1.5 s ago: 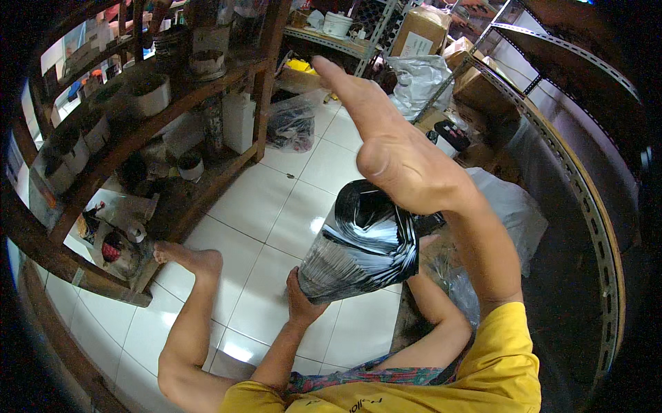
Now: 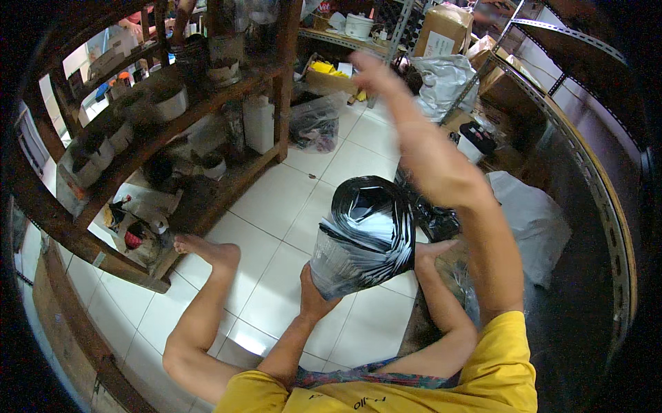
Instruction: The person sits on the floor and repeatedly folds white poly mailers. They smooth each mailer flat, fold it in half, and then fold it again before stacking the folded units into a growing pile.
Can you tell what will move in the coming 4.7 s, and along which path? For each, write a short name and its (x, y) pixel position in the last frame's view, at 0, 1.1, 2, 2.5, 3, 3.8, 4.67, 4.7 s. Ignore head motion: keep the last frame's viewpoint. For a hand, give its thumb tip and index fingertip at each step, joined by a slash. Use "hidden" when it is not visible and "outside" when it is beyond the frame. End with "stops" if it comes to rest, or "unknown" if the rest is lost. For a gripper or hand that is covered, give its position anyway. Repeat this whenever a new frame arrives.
right hand: (348, 170)/(341, 95) (353, 209)/(332, 118) (367, 266)/(360, 194) (387, 199)/(370, 172) (384, 204)/(373, 191) (380, 206)/(371, 191) (371, 218)/(359, 197) (374, 216)/(357, 196)

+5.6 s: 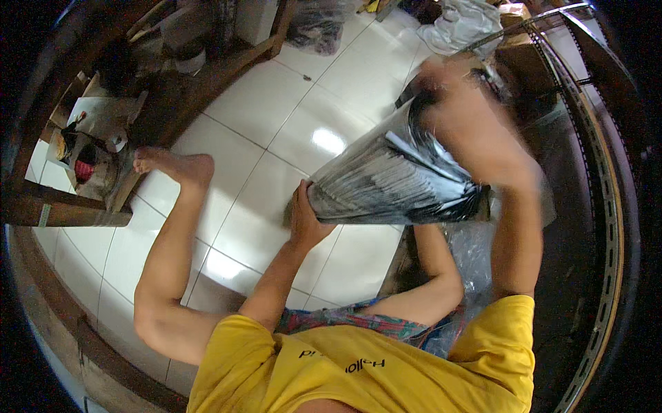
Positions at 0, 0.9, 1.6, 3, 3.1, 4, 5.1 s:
stack of white poly mailers with black flaps: (374, 181) (302, 173) (304, 177) (312, 196) (305, 196) (287, 191) (304, 186)
left hand: (342, 217)/(307, 182) (303, 212)/(283, 187) (305, 215)/(285, 188) (301, 230)/(301, 206) (291, 226)/(285, 199) (222, 190)/(211, 181) (262, 214)/(247, 213)
right hand: (452, 89)/(436, 31) (306, 183)/(301, 187) (306, 197)/(308, 189) (324, 216)/(327, 211) (325, 216)/(328, 210) (323, 209)/(331, 205) (363, 184)/(359, 184)

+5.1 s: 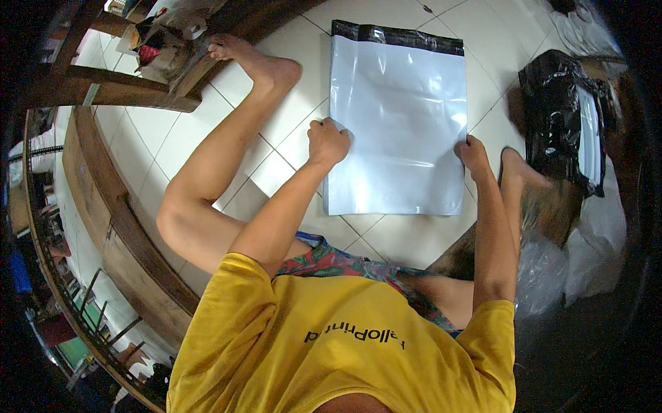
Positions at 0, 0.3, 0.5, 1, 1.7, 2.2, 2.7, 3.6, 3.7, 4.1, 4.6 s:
stack of white poly mailers with black flaps: (398, 119) (403, 117) (400, 117) (398, 121) (394, 122) (399, 124) (399, 129) (401, 127) (399, 126) (390, 126) (396, 132)
left hand: (343, 132)/(327, 127) (350, 113)/(334, 110) (346, 108)/(331, 104) (339, 99)/(330, 98) (339, 174)/(316, 152) (329, 202)/(335, 171) (335, 202)/(331, 169) (337, 204)/(316, 184) (342, 169)/(314, 155) (400, 24)/(389, 7) (419, 42)/(399, 36)
right hand: (462, 143)/(457, 141) (465, 145)/(459, 143) (466, 142)/(461, 142) (461, 138)/(461, 143) (449, 180)/(457, 169) (438, 209)/(444, 191) (438, 209)/(447, 190) (442, 208)/(458, 194) (443, 207)/(459, 205) (382, 221)/(376, 224) (386, 214)/(379, 218)

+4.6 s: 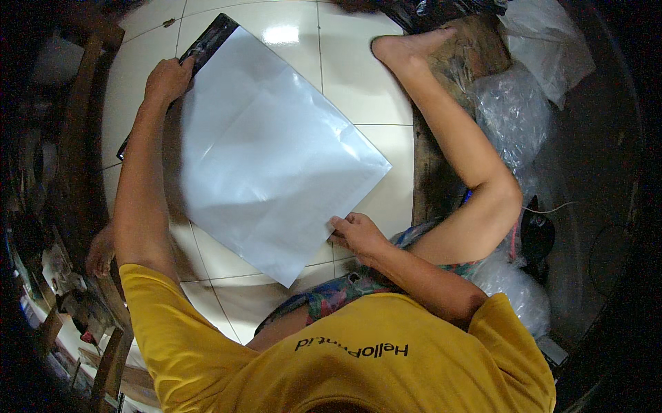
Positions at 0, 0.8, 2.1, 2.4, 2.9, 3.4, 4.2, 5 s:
stack of white poly mailers with black flaps: (261, 153) (252, 152) (249, 149) (247, 151) (247, 159) (240, 144) (243, 147) (247, 146)
left hand: (192, 55)/(176, 70) (229, 224)/(226, 225) (316, 242)/(297, 212) (316, 245)/(296, 214) (319, 248)/(294, 214) (327, 229)/(307, 203) (332, 237)/(313, 205) (345, 224)/(324, 193)
right hand: (330, 219)/(330, 225) (330, 114)/(341, 112) (281, 223)/(268, 189) (288, 235)/(270, 201) (339, 172)/(331, 133) (285, 236)/(256, 223) (188, 190)/(157, 190) (183, 125)/(174, 124)

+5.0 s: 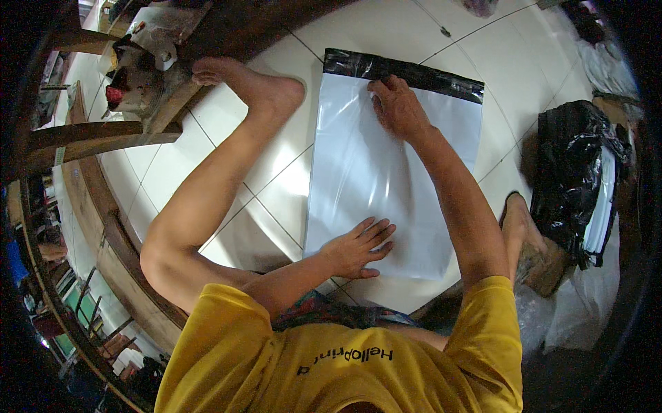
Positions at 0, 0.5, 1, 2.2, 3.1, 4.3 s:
left hand: (376, 275)/(388, 244) (415, 276)/(424, 257) (406, 277)/(427, 263) (411, 273)/(431, 264) (425, 259)/(438, 230) (327, 149)/(316, 140)
right hand: (377, 99)/(373, 89) (412, 235)/(416, 209) (412, 212)/(405, 179) (449, 125)/(453, 112) (467, 157)/(478, 149) (455, 185)/(458, 178)

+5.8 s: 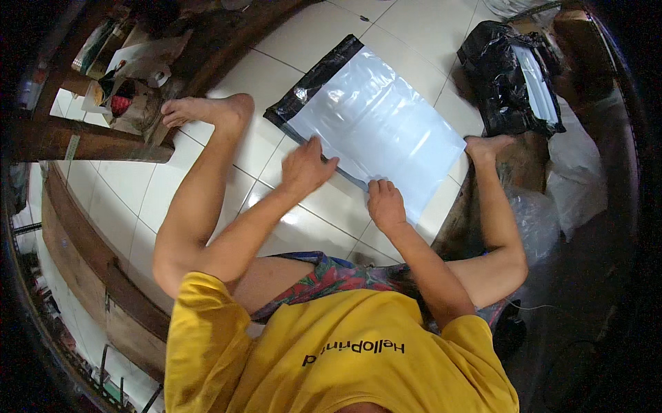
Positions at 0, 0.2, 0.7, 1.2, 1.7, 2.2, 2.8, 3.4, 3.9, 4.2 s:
stack of white poly mailers with black flaps: (370, 129) (369, 126) (378, 124) (381, 123) (380, 141) (381, 142) (379, 146) (381, 143) (381, 130) (380, 124)
left hand: (336, 161)/(329, 150) (302, 137)/(310, 128) (297, 126)/(299, 120) (277, 113)/(286, 102) (281, 124)/(285, 104) (274, 145)/(297, 122) (291, 121)/(277, 111) (312, 138)/(314, 124) (354, 143)/(374, 110) (359, 128)/(387, 105)
right hand: (371, 197)/(372, 185) (373, 198)/(373, 185) (402, 221)/(407, 206) (411, 211)/(417, 205) (427, 213)/(442, 190) (414, 210)/(415, 186) (437, 193)/(452, 182) (440, 193)/(446, 167) (411, 168)/(416, 132) (423, 155)/(416, 120)

